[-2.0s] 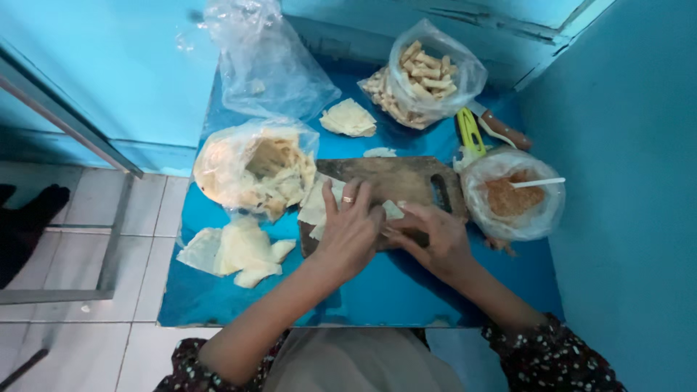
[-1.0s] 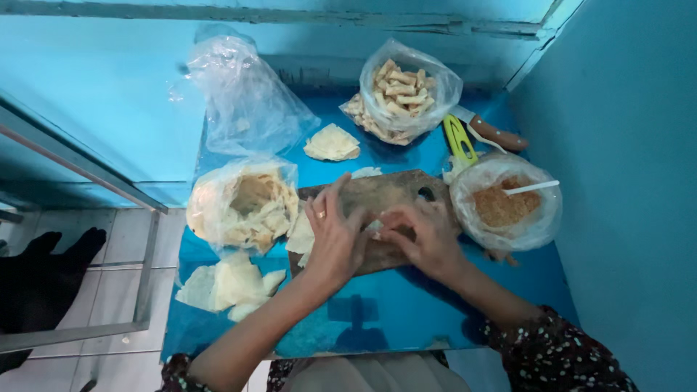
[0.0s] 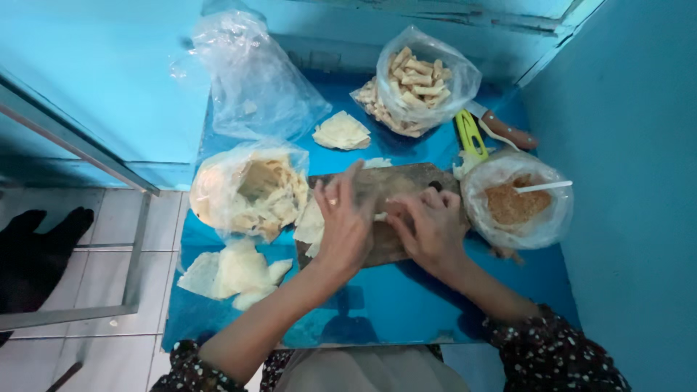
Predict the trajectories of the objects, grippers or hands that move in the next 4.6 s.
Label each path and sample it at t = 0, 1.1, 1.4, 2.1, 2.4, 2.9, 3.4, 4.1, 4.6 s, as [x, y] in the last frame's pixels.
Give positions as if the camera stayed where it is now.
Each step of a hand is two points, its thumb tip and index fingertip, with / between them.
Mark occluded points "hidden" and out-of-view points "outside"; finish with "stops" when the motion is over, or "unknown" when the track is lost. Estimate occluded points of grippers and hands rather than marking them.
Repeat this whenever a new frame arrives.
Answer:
thin pale pastry wrapper: [314, 247] [347, 239] [356, 238] [364, 242] stops
left hand: [372, 212]/[376, 190] [329, 266]/[339, 240] [344, 272]/[348, 245] [344, 262]/[340, 246] [352, 255]/[341, 250] [342, 259]/[339, 256] [340, 257]/[334, 244] [341, 259]/[332, 245] [344, 257]/[338, 247]
right hand: [391, 220]/[392, 201] [447, 84]/[452, 38] [494, 89]/[522, 14] [492, 218]/[488, 176] [492, 192]/[520, 139] [365, 254]/[359, 236] [437, 223]/[430, 203] [434, 225]/[442, 201] [385, 244]/[387, 228]

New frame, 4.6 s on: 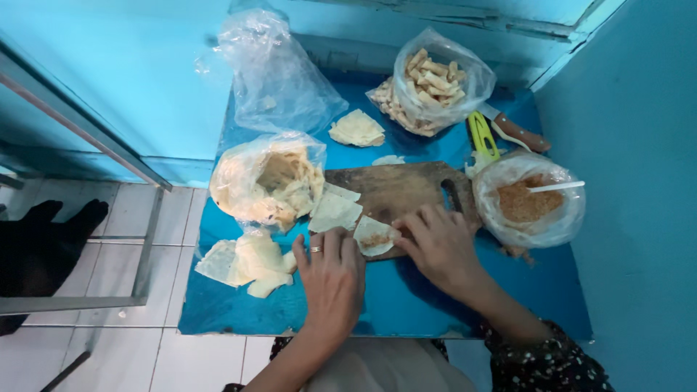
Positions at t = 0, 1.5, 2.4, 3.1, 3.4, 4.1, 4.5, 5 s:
thin pale pastry wrapper: [374, 236] [375, 233] [370, 225] [368, 224] [370, 225] [374, 229] [371, 229] [378, 223]
left hand: [356, 250]/[351, 240] [366, 261]/[362, 237] [360, 232]/[359, 221] [363, 241]/[364, 229] [363, 233]/[363, 226] [365, 223]/[364, 205] [319, 236]/[316, 216] [327, 237]/[326, 228]
right hand: [396, 240]/[399, 224] [395, 247]/[392, 228] [378, 233]/[379, 229] [375, 234]/[380, 220] [379, 236]/[383, 229] [380, 221]/[385, 213] [383, 240]/[376, 227] [384, 226]/[387, 204]

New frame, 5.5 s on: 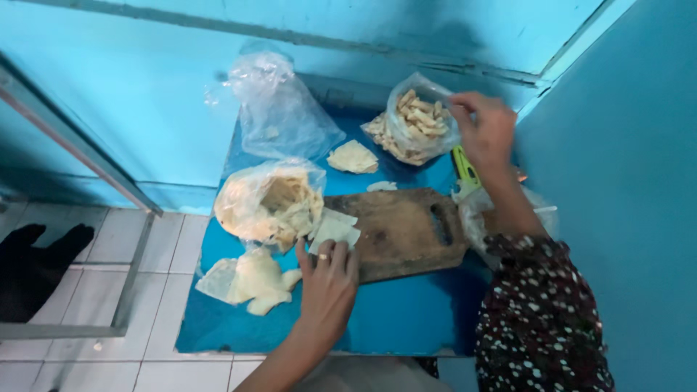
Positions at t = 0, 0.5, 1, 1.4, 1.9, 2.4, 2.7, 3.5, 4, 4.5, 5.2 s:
thin pale pastry wrapper: [337, 234] [363, 249] [367, 253] [367, 253] [367, 253] [367, 253] [367, 253] [367, 253] [364, 254] stops
left hand: [348, 271]/[349, 257] [381, 284]/[387, 263] [350, 258]/[339, 245] [348, 265]/[335, 260] [350, 264]/[339, 259] [344, 263]/[338, 261] [344, 267]/[344, 262] [345, 268]/[347, 259] [352, 266]/[352, 257] [356, 270]/[356, 260] [352, 282]/[357, 260]
right hand: [452, 108]/[453, 97] [486, 239]/[487, 218] [491, 243]/[488, 214] [511, 224]/[517, 195] [369, 259]/[375, 225] [395, 262]/[381, 249] [421, 241]/[426, 211] [404, 255]/[411, 226] [381, 257]/[385, 246] [382, 255]/[381, 239] [373, 259]/[382, 238]

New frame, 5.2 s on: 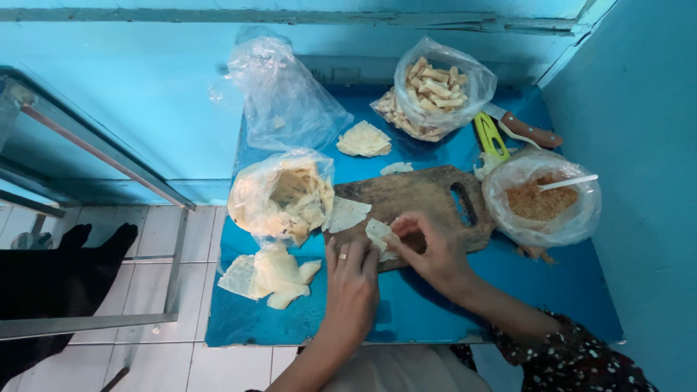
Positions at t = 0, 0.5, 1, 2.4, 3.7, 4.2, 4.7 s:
thin pale pastry wrapper: [380, 236] [377, 236] [372, 226] [371, 234] [380, 222] [373, 251] [313, 279]
thin pale pastry wrapper: [346, 213] [346, 213] [346, 213] [346, 213] [358, 221] [368, 238] [368, 238]
left hand: [372, 270]/[375, 247] [368, 274]/[368, 247] [368, 241]/[362, 229] [364, 247]/[364, 240] [351, 228]/[353, 206] [376, 265]/[369, 244] [320, 286]/[312, 273]
right hand: [393, 245]/[401, 222] [395, 256]/[391, 237] [379, 238]/[378, 209] [381, 245]/[376, 232] [392, 226]/[385, 194] [389, 252]/[379, 213] [339, 194]/[309, 189]

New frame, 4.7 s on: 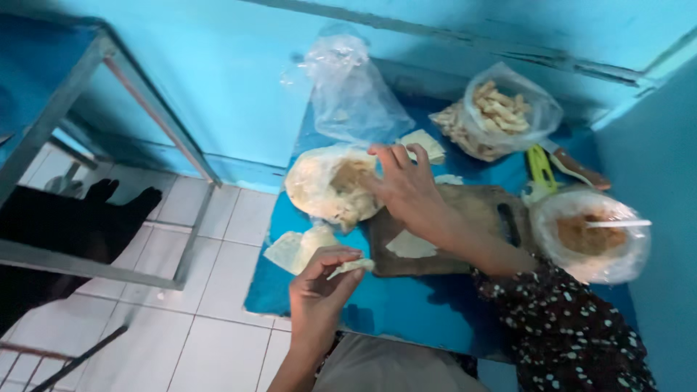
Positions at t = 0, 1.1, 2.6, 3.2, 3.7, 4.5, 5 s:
thin pale pastry wrapper: [352, 267] [393, 269] [447, 217] hidden hidden hidden hidden
left hand: [358, 275]/[353, 260] [395, 280]/[377, 236] [397, 256]/[387, 225] [422, 279]/[412, 256] [387, 247]/[380, 237] [388, 249]/[383, 243] [391, 250]/[387, 244]
right hand: [389, 192]/[362, 182] [423, 258]/[406, 240] [463, 224]/[472, 182] [500, 102]/[516, 68] [586, 246]/[586, 210] [546, 232]/[566, 194] [411, 255]/[405, 231]

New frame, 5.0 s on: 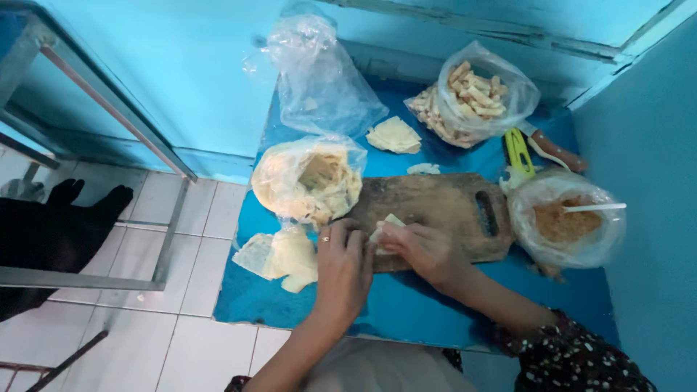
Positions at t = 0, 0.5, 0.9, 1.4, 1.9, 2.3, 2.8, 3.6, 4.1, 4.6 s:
left hand: [370, 246]/[365, 240] [366, 252]/[368, 241] [382, 243]/[380, 235] [382, 246]/[385, 232] [385, 254]/[385, 237] [379, 239]/[379, 219] [376, 238]/[374, 224] [373, 240]/[372, 234] [375, 232]/[374, 221] [372, 226]/[384, 200]
right hand: [390, 250]/[383, 226] [425, 239]/[425, 207] [415, 241]/[414, 205] [410, 243]/[412, 210] [403, 245]/[401, 228] [396, 234]/[395, 216] [394, 242]/[397, 221] [395, 233]/[395, 213] [387, 224]/[392, 202] [389, 219]/[389, 203]

